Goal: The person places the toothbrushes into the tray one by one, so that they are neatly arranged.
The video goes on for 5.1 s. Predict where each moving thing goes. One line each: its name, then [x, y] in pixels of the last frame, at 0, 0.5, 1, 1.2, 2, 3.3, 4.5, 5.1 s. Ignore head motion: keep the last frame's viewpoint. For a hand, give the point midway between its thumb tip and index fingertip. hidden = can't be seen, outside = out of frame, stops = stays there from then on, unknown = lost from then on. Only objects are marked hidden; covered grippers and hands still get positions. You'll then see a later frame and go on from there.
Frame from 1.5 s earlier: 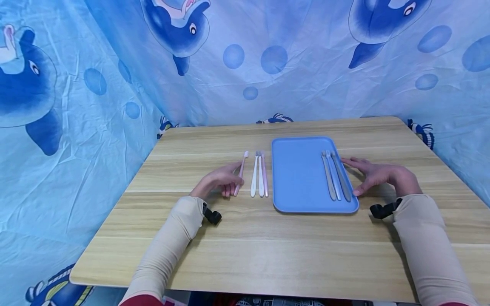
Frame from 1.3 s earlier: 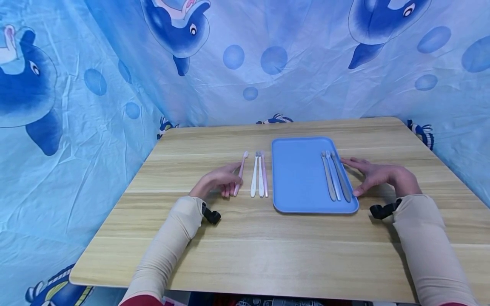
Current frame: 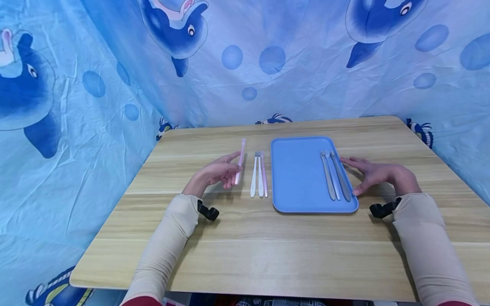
pink toothbrush: [240, 162] [247, 158] [256, 156] [260, 156] [279, 156] [307, 159] [321, 168] [322, 173]
left hand: [237, 161] [244, 157] [254, 155] [257, 155] [278, 155] [306, 158] [324, 170] [325, 177]

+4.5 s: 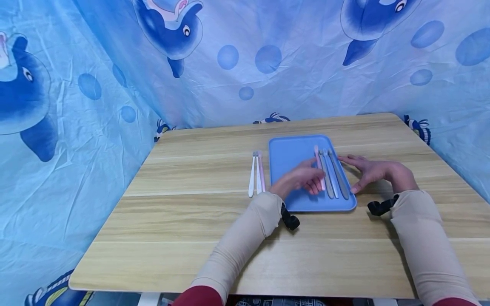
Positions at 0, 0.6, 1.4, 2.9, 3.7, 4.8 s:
left hand: [322, 170] [323, 176] [323, 177] [319, 160] [303, 153] [260, 149]

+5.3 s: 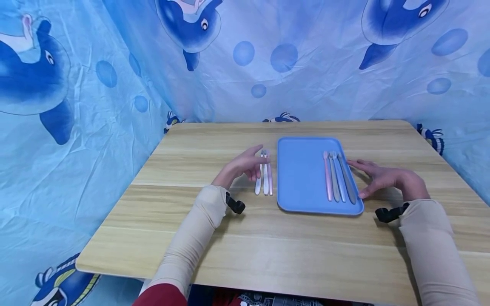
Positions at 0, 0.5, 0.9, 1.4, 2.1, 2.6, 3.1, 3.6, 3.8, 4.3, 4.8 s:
white toothbrush: [259, 176] [259, 176] [259, 176] [259, 176] [259, 173] [257, 171] [257, 170] [257, 166] [257, 166] [256, 163] [259, 156]
left hand: [262, 153] [256, 156] [254, 162] [256, 167] [255, 170] [254, 168] [254, 167] [254, 164] [254, 165] [254, 161] [256, 154]

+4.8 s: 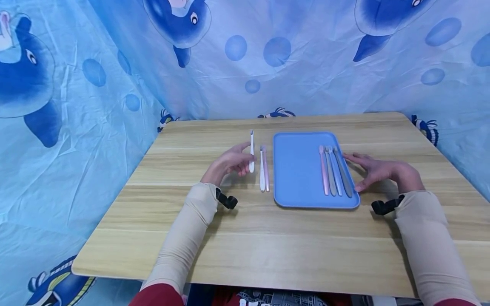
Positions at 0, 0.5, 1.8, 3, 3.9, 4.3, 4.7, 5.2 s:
white toothbrush: [252, 151] [258, 149] [281, 149] [302, 152] [317, 160] [319, 166] [318, 169] [319, 170]
left hand: [250, 150] [257, 148] [280, 148] [303, 152] [318, 158] [320, 164] [319, 169] [320, 169]

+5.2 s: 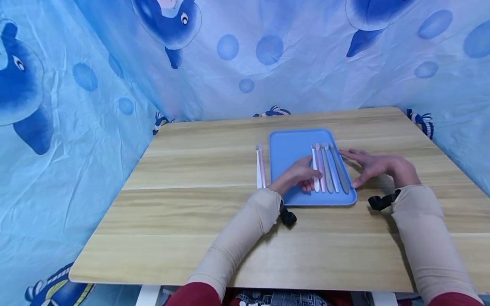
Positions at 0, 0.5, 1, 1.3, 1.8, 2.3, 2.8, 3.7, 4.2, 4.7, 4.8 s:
white toothbrush: [258, 169] [258, 169] [258, 169] [258, 169] [258, 169] [258, 169] [256, 168] [250, 167] [249, 165] stops
left hand: [316, 167] [314, 164] [309, 153] [286, 145] [249, 150] [251, 163] [251, 163] [248, 163] stops

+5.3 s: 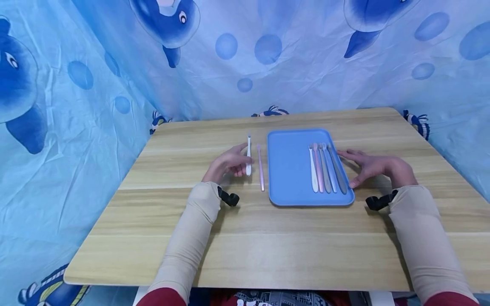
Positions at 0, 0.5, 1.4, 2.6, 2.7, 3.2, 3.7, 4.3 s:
white toothbrush: [249, 156] [251, 150] [256, 147] [264, 146] [264, 146] [273, 146] [280, 146] [289, 150]
left hand: [246, 152] [248, 146] [254, 144] [262, 143] [262, 143] [271, 143] [279, 144] [288, 147]

